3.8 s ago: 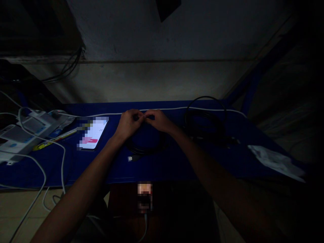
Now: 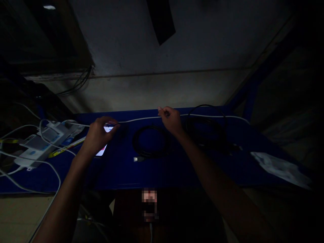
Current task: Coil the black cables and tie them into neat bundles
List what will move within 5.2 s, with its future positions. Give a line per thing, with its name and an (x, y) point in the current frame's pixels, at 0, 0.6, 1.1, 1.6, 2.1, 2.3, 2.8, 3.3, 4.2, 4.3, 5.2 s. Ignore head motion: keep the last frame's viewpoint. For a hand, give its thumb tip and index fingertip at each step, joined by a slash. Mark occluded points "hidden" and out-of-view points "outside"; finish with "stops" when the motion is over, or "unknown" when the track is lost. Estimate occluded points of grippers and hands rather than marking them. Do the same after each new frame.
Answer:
thin black twist tie: hidden hidden hidden hidden hidden hidden (135, 113) (143, 119) (142, 119) (142, 120) (145, 118)
left hand: (120, 125)/(118, 124) (125, 129)/(125, 127) (127, 128)/(127, 129) (124, 127)/(126, 128) (123, 126)/(128, 125) (123, 125)/(127, 124) (134, 113)/(137, 113) (145, 118)/(143, 115) (143, 119)/(142, 118) (143, 119)/(141, 117) (145, 119)/(144, 119)
right hand: (158, 108)/(161, 116) (156, 111)/(159, 118) (155, 112)/(159, 119) (155, 112)/(160, 120) (155, 112)/(160, 120) (155, 113)/(160, 120) (153, 114)/(159, 121) (145, 122)/(146, 122) (143, 122)/(142, 119) (144, 121)/(141, 119) (144, 116)/(146, 118)

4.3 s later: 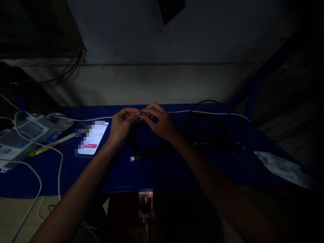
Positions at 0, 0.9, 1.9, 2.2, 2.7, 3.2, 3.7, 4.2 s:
thin black twist tie: (141, 114) (144, 113) (144, 112) (139, 117) (143, 145) (149, 151) (151, 154) (152, 153)
left hand: (141, 114)/(139, 112) (144, 114)/(143, 113) (147, 162)/(149, 155) (148, 156)/(151, 153) (148, 156)/(150, 153) (147, 157)/(151, 156) (149, 160)/(154, 153) (151, 162)/(153, 155)
right hand: (142, 116)/(139, 114) (143, 110)/(145, 112) (143, 113)/(143, 109) (139, 119)/(138, 114) (145, 148)/(142, 142) (153, 156)/(148, 150) (155, 157)/(149, 150) (157, 158)/(148, 151)

